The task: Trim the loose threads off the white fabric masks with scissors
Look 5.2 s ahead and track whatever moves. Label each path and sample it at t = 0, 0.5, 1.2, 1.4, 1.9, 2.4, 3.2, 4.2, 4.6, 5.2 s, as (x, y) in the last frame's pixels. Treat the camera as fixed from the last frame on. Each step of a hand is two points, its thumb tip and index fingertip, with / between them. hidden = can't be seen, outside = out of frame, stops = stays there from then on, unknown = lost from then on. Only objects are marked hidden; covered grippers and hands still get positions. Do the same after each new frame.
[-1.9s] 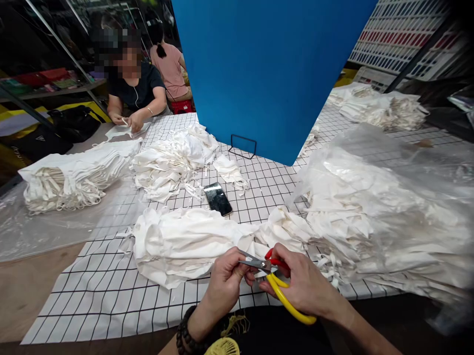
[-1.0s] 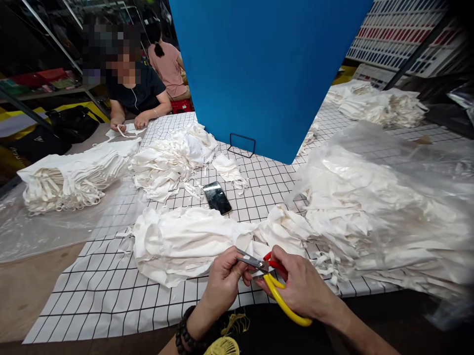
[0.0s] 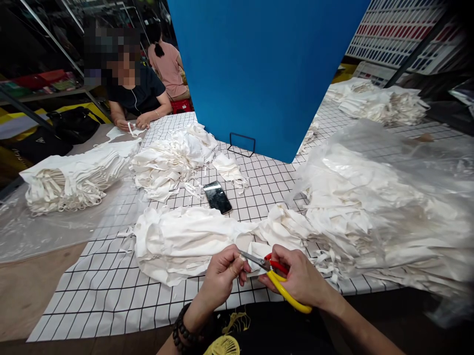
red and yellow scissors: (275, 273) (288, 250) (292, 223) (281, 195) (281, 201) (284, 230) (278, 250) (284, 268) stops
white fabric mask: (253, 252) (232, 237) (248, 241) (244, 236) (248, 231) (247, 236) (251, 233) stops
left hand: (246, 257)/(249, 272) (194, 237)/(197, 240) (258, 245)/(263, 236) (234, 236)/(244, 228) (244, 263)/(253, 263) (256, 262)/(263, 261) (257, 252)/(264, 261) (257, 251)/(259, 261) stops
right hand: (263, 279)/(281, 271) (276, 250)/(285, 244) (274, 236)/(276, 235) (259, 210)/(259, 202) (264, 203)/(273, 201) (266, 237)/(273, 225) (264, 251)/(272, 242) (270, 280)/(283, 263) (274, 276)/(285, 266) (273, 274)/(287, 267)

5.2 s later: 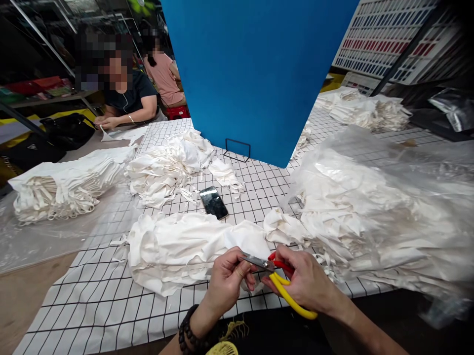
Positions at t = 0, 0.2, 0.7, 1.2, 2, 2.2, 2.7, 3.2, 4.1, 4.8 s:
red and yellow scissors: (278, 274) (279, 272) (333, 250) (276, 271) (257, 306) (280, 288) (269, 239) (298, 250) (309, 283) (303, 282)
white fabric mask: (247, 242) (248, 241) (191, 234) (182, 238) hidden hidden hidden hidden hidden hidden
white fabric mask: hidden hidden hidden hidden (305, 249) (296, 243) (276, 232) (273, 245) (289, 247) (287, 247)
left hand: (252, 259)/(254, 271) (252, 257)/(251, 267) (150, 227)/(149, 230) (267, 252)/(270, 267) (315, 266)/(307, 272) (289, 249)/(284, 260) (243, 250)/(252, 262) (265, 259)/(272, 266) (278, 255)/(281, 269) (276, 258)/(278, 271)
right hand: (269, 280)/(283, 272) (269, 282)/(282, 270) (311, 251)/(325, 250) (277, 271)/(277, 263) (253, 322)/(254, 293) (275, 290)/(276, 276) (272, 241)/(269, 233) (296, 249)/(296, 240) (297, 289)/(308, 275) (292, 283)/(306, 278)

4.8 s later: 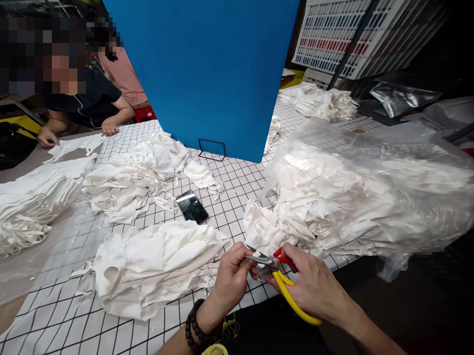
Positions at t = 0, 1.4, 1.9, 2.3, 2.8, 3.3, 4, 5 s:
red and yellow scissors: (282, 273) (282, 277) (282, 277) (294, 246) (286, 226) (237, 272) (266, 277) (245, 256)
white fabric mask: (264, 242) (265, 244) (265, 244) (255, 244) (196, 254) (180, 260) (181, 254) (193, 251)
left hand: (254, 256)/(258, 267) (259, 262)/(261, 274) (259, 262)/(261, 275) (227, 252)/(230, 264) (134, 261)/(137, 270) (142, 263)/(134, 266) (225, 257)/(231, 256) (220, 264)/(227, 269)
right hand: (272, 276)/(284, 268) (276, 281)/(284, 271) (273, 280)/(286, 274) (281, 245)/(289, 237) (277, 230)/(282, 225) (240, 270)/(237, 266) (248, 271)/(250, 263) (233, 263)/(242, 250)

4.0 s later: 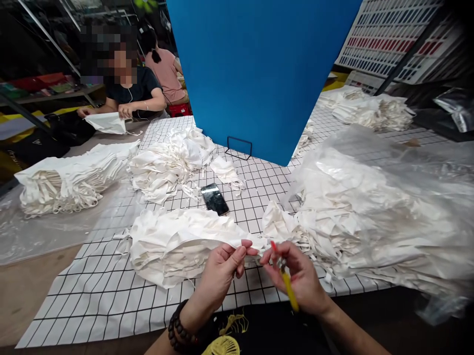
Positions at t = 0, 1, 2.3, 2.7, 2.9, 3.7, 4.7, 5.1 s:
red and yellow scissors: (285, 274) (265, 250) (272, 270) (273, 268) (304, 249) (276, 247) (276, 274) (309, 242)
white fabric mask: (207, 235) (217, 235) (219, 238) (220, 236) (215, 233) (177, 227) hidden hidden
white fabric mask: hidden hidden hidden hidden hidden hidden (295, 226) (279, 237)
pile of white fabric masks: (181, 248) (181, 248) (181, 248) (181, 248) (179, 246) (165, 243) stops
left hand: (247, 246)/(252, 247) (241, 252)/(247, 258) (246, 255)/(249, 268) (240, 250)/(244, 261) (226, 240)/(222, 235) (170, 220)/(157, 215) (299, 229)/(291, 236) (214, 244)/(216, 256)
right hand: (267, 265)/(270, 257) (253, 255)/(263, 244) (260, 277)/(274, 265) (261, 274)/(279, 266) (288, 249)/(302, 249) (283, 249)/(280, 244) (275, 278)/(274, 265) (296, 238)/(304, 231)

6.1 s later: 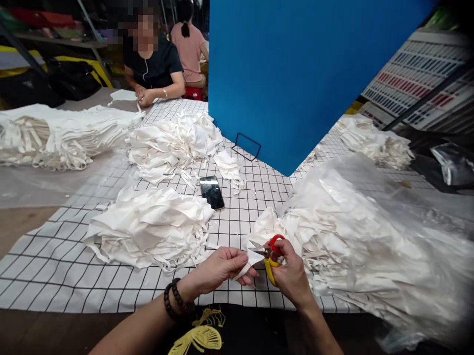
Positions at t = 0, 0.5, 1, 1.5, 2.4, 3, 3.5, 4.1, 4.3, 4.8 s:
red and yellow scissors: (270, 256) (283, 250) (295, 269) (278, 275) (279, 277) (312, 263) (273, 246) (257, 305) (253, 303) (259, 304)
white fabric mask: (254, 255) (262, 244) (269, 250) (267, 246) (267, 248) (264, 247) (268, 243) (254, 271) (254, 268) (242, 255)
left hand: (249, 255)/(252, 267) (255, 255)/(254, 263) (253, 242)/(256, 249) (255, 254)/(257, 262) (256, 259)/(258, 270) (250, 274)/(247, 284) (273, 248)/(270, 244) (265, 236)/(262, 243) (264, 252)/(260, 244) (242, 218)/(240, 223)
right hand: (267, 257)/(269, 249) (275, 247)/(283, 242) (276, 261)/(286, 258) (265, 277)/(276, 263) (268, 279)/(279, 271) (293, 260)/(304, 265) (279, 251)/(280, 242) (257, 307)/(254, 295) (254, 305)/(247, 296) (259, 303)/(255, 298)

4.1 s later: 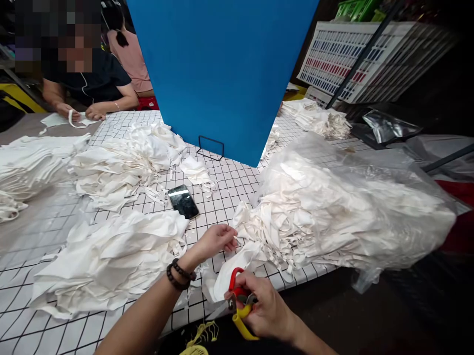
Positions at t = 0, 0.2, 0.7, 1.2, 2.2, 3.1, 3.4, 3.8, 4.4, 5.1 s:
red and yellow scissors: (238, 303) (233, 302) (239, 301) (259, 284) (231, 251) (201, 257) (205, 251) (221, 250) (221, 273) (223, 275)
white fabric mask: (236, 269) (235, 266) (220, 258) (220, 267) (220, 267) (187, 257) (189, 258) (194, 252) stops
left hand: (238, 233)/(239, 240) (239, 248)/(237, 241) (213, 222)/(214, 227) (203, 258)/(195, 235) (192, 270)/(200, 268) (193, 271)/(201, 283) (185, 269)/(191, 273) (190, 263)/(198, 269) (195, 266)/(198, 277) (197, 267)/(200, 281)
right hand: (239, 304)/(234, 294) (235, 304)/(226, 298) (240, 300)/(234, 297) (253, 283)/(254, 276) (228, 259)/(227, 249) (193, 270)/(199, 250) (192, 262)/(202, 245) (210, 262)/(220, 251) (212, 292)/(218, 266) (215, 288)/(225, 271)

